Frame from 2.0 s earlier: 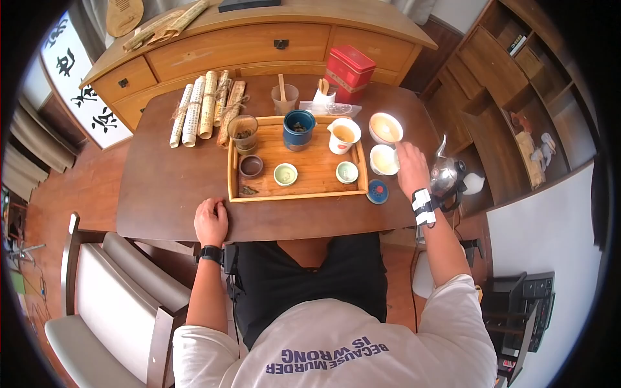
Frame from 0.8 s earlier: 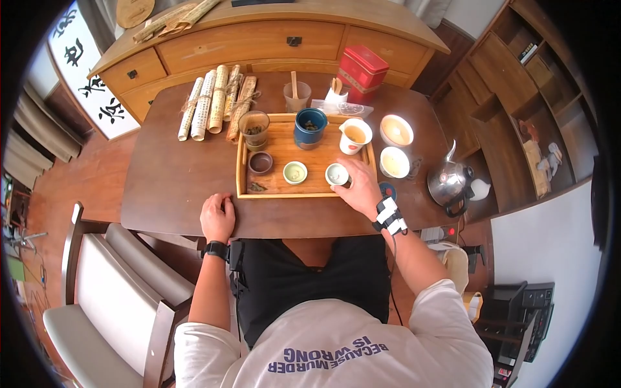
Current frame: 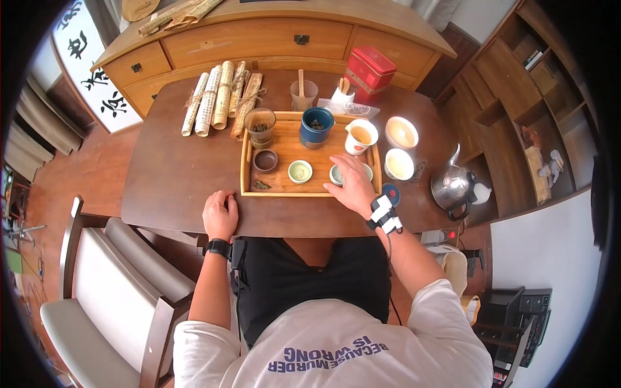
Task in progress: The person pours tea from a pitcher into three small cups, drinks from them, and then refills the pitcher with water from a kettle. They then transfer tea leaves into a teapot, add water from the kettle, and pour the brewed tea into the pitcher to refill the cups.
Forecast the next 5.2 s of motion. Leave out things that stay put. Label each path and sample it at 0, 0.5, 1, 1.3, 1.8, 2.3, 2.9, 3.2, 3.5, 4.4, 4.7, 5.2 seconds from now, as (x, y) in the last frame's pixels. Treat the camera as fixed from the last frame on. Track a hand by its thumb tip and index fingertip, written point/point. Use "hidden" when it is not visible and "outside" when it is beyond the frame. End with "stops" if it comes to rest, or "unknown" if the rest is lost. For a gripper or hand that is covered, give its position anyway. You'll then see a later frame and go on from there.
right hand: (328, 184)/(334, 158) (307, 180)/(312, 153) (304, 178)/(311, 152) (302, 177)/(309, 151) (301, 177)/(307, 153) (308, 182)/(315, 160) (358, 261)/(357, 256) (363, 258)/(364, 249) (370, 260)/(371, 253) (411, 201)/(413, 198) stops

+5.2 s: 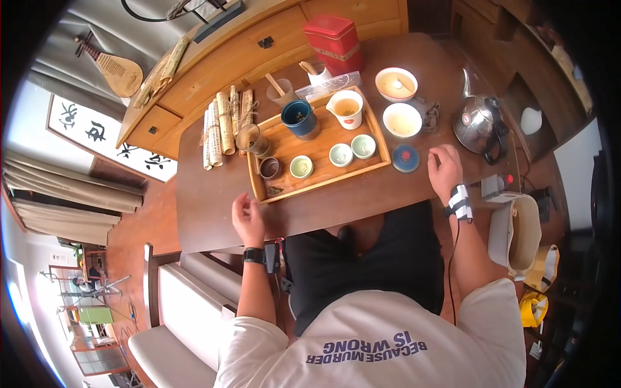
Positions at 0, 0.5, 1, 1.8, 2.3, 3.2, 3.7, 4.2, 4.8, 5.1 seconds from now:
small pale green teacup: (301, 167) (302, 166) (326, 140) (392, 114) (360, 131) (306, 162) (311, 167) stops
left hand: (254, 199)/(248, 192) (311, 173)/(296, 156) (339, 151)/(322, 128) (396, 127)/(390, 100) (390, 119)/(406, 102) (313, 173)/(302, 152) (299, 176)/(283, 154) (245, 217)/(244, 211) (246, 207)/(245, 207) (247, 208)/(246, 208)

